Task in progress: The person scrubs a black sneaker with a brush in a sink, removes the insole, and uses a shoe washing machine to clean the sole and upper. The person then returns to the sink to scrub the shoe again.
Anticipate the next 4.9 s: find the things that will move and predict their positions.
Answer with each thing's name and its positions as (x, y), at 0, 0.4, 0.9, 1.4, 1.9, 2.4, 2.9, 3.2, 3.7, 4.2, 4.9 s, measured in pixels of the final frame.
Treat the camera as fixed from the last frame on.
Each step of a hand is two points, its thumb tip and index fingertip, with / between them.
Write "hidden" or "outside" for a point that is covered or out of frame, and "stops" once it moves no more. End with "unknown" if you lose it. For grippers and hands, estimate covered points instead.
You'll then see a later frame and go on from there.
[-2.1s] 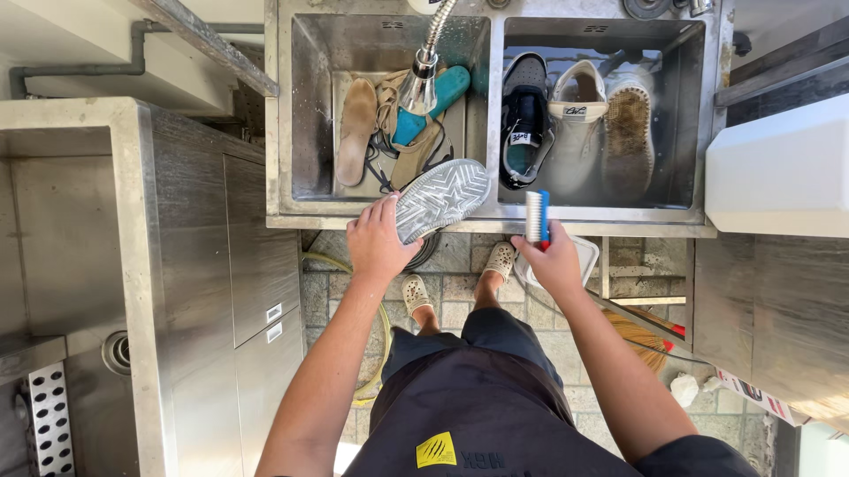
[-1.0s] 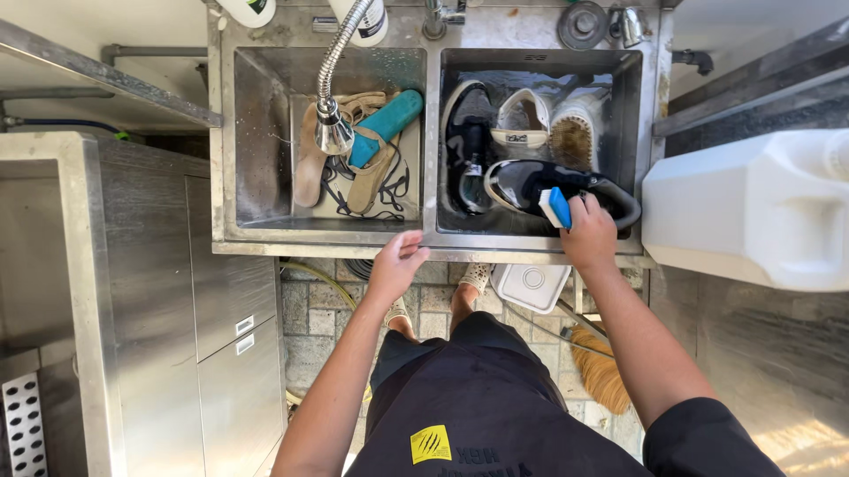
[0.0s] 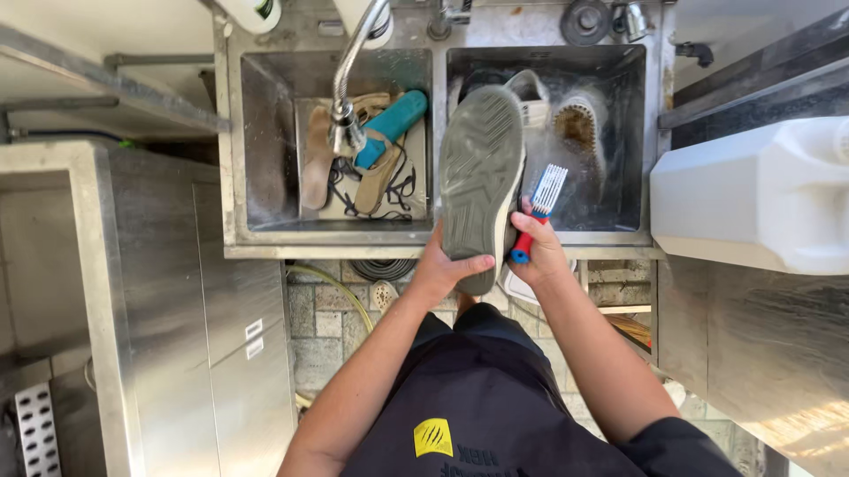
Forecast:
black sneaker with grey sole: (480, 183) (441, 185) (417, 207) (409, 215) (399, 222) (408, 224) (394, 219) (395, 214) (389, 217) (387, 221) (381, 216)
blue and red scrub brush: (541, 207) (507, 208) (512, 192) (498, 189) (460, 198) (478, 191) (446, 213) (375, 268) (397, 251) (423, 231) (379, 252)
left hand: (491, 264)/(469, 212) (430, 267)/(392, 195) (397, 275)/(374, 201) (377, 252)/(367, 205) (385, 248)/(371, 219) (394, 261)/(364, 228) (386, 259)/(361, 216) (369, 240)/(362, 215) (355, 234)/(361, 218) stops
right hand: (517, 220)/(526, 209) (474, 224)/(482, 204) (466, 211)/(481, 180) (462, 202)/(478, 200) (458, 210)/(472, 203) (472, 202)/(488, 192) (446, 229)/(457, 199) (383, 289)/(385, 259) (403, 273)/(405, 242) (432, 237)/(424, 216) (396, 254)/(382, 232)

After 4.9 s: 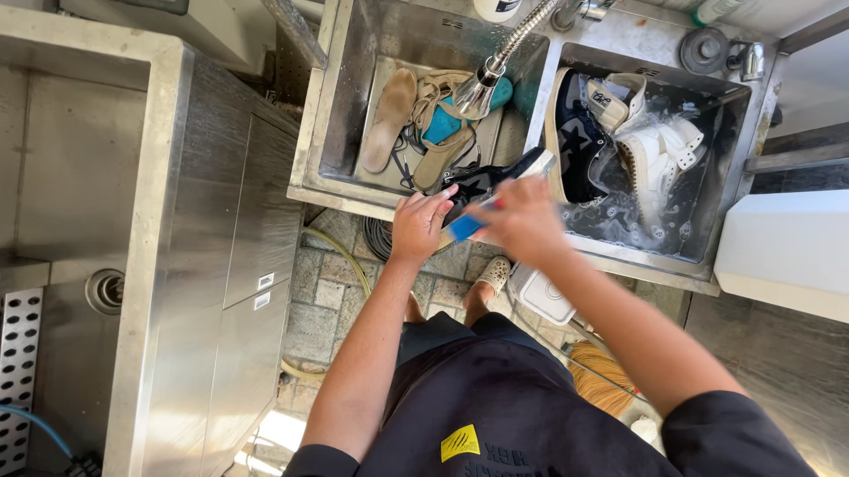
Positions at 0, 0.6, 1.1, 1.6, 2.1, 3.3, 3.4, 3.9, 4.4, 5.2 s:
black sneaker with grey sole: (480, 189) (477, 196) (479, 200) (480, 199) (488, 196) (487, 197) (490, 197) (492, 195) (489, 193) (497, 193)
blue and red scrub brush: (468, 225) (508, 199) (529, 192) (537, 199) (552, 191) (558, 188) stops
left hand: (453, 202)/(457, 186) (450, 204)/(452, 185) (451, 206)/(452, 187) (452, 209)/(453, 188) (456, 209)/(457, 189) (475, 222)/(459, 195) (464, 227)/(460, 191) (485, 215)/(459, 192) (483, 216)/(459, 194) (468, 227)/(471, 192)
right hand: (486, 231)/(476, 206) (517, 213)/(512, 183) (516, 213)/(524, 183) (524, 219)/(543, 191) (541, 205)/(567, 179) (549, 201)/(571, 178) stops

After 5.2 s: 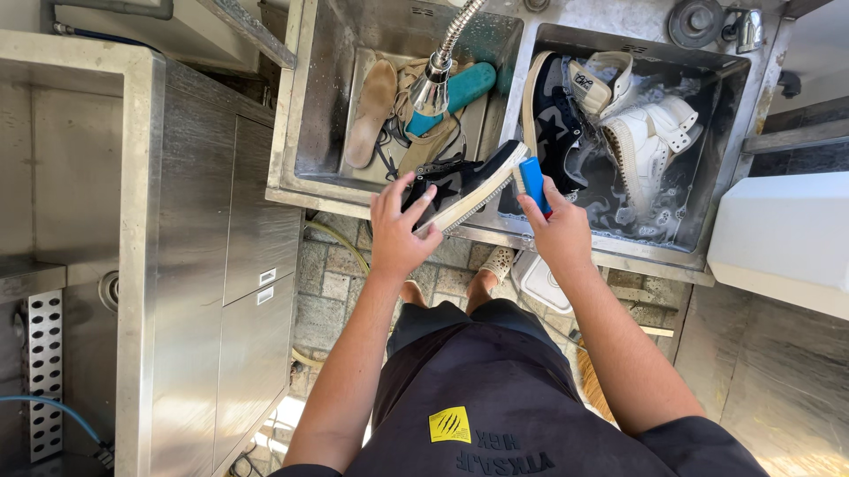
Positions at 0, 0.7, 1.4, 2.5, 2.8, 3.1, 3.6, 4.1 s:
blue and red scrub brush: (532, 184) (528, 183) (485, 210) (447, 215) (480, 213) (503, 199) (450, 215) (426, 245)
left hand: (434, 225)/(434, 190) (441, 222)/(438, 195) (429, 243)/(425, 195) (425, 262)/(420, 194) stops
right hand: (520, 197)/(543, 172) (516, 196)/(537, 173) (468, 235)/(474, 216) (434, 233)/(459, 223) (475, 227)/(494, 193) (499, 214)/(516, 183) (447, 238)/(459, 205) (434, 257)/(439, 223)

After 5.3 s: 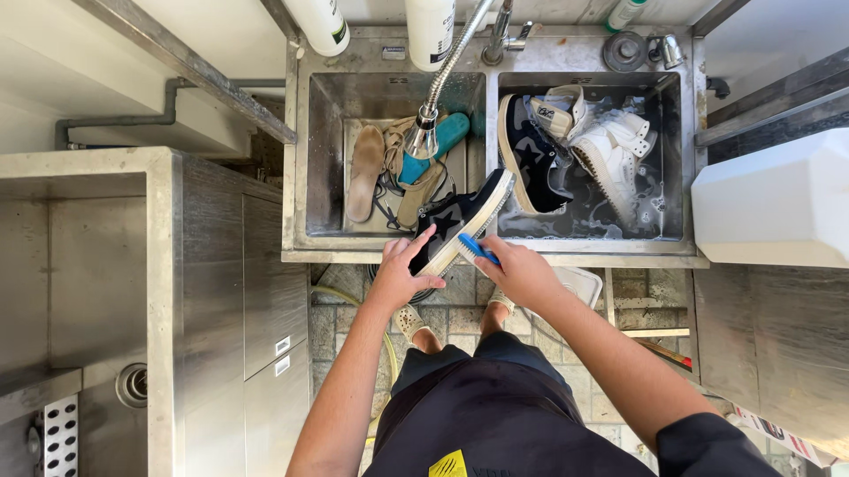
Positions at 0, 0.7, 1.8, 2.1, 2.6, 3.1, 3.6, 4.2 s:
blue and red scrub brush: (475, 249) (464, 257) (479, 249) (460, 265) (486, 247) (452, 278) (483, 272) (544, 282)
left hand: (447, 291)/(432, 226) (446, 292)/(433, 228) (441, 302)/(432, 232) (434, 304)/(433, 232) (434, 308)/(435, 231) (434, 306)/(438, 230) (435, 306)/(437, 230) (459, 253)/(442, 235)
right hand: (479, 262)/(483, 245) (469, 271)/(471, 248) (473, 267)/(479, 246) (458, 282)/(463, 264) (478, 264)/(484, 243) (451, 289)/(455, 264) (481, 284)/(487, 263) (541, 297)/(550, 276)

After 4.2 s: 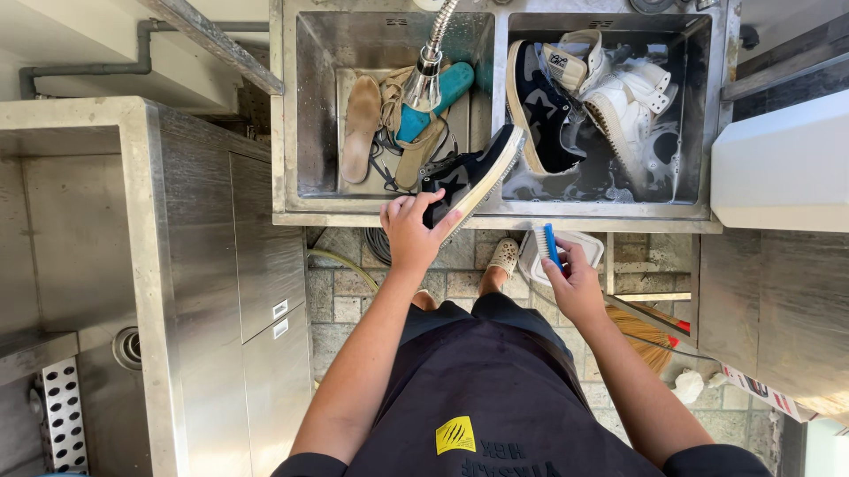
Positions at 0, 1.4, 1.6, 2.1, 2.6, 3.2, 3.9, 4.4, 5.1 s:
blue and red scrub brush: (549, 246) (585, 176) (590, 176) (526, 150) (479, 189) (506, 158) (518, 186) (538, 184) (500, 201)
left hand: (460, 216)/(442, 196) (463, 245)/(413, 190) (458, 248)/(412, 193) (450, 247)/(415, 204) (451, 247)/(415, 201) (452, 248)/(415, 200) (469, 238)/(456, 223) (490, 226)/(476, 213) (466, 196)/(477, 189)
right hand: (545, 262)/(555, 240) (588, 190)/(594, 183) (595, 181)/(603, 191) (533, 163)/(530, 135) (477, 201)/(473, 175) (509, 168)/(508, 143) (516, 198)/(533, 170) (546, 186)/(537, 202) (496, 222)/(510, 200)

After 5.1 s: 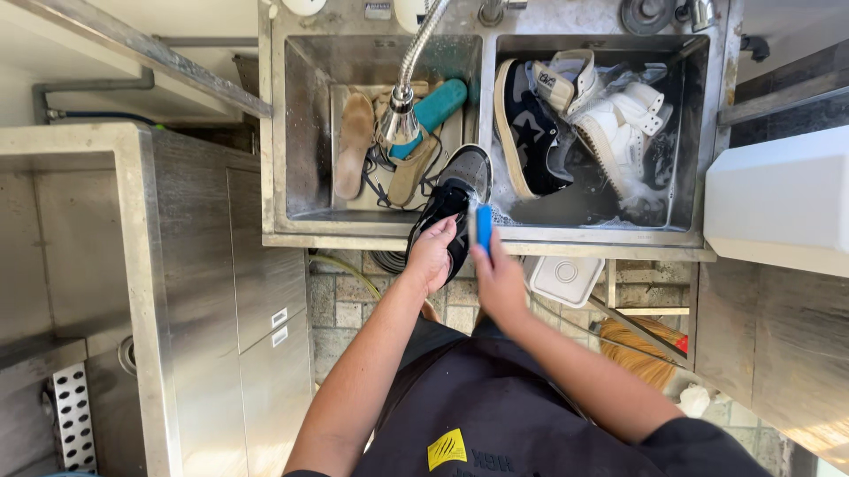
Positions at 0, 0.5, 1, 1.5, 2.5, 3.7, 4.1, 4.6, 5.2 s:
black sneaker with grey sole: (451, 208) (448, 206) (445, 205) (443, 204) (455, 210) (443, 209) (444, 204) (435, 217) (440, 214)
blue and red scrub brush: (482, 229) (468, 232) (465, 235) (472, 231) (568, 201) (435, 257) (446, 243) (479, 221) (491, 221)
left hand: (452, 220)/(464, 212) (446, 216)/(461, 205) (445, 213)/(458, 203) (429, 209)/(458, 195) (467, 275)/(453, 249) (442, 283)/(440, 242) (443, 281)/(432, 250) (449, 267)/(444, 216) (461, 246)/(458, 208)
right hand: (477, 251)/(493, 228) (465, 255)/(482, 228) (463, 261)/(479, 225) (470, 253)/(486, 221) (557, 210)/(573, 209) (448, 252)/(424, 240) (458, 253)/(439, 232) (469, 244)/(479, 209) (487, 241)/(503, 208)

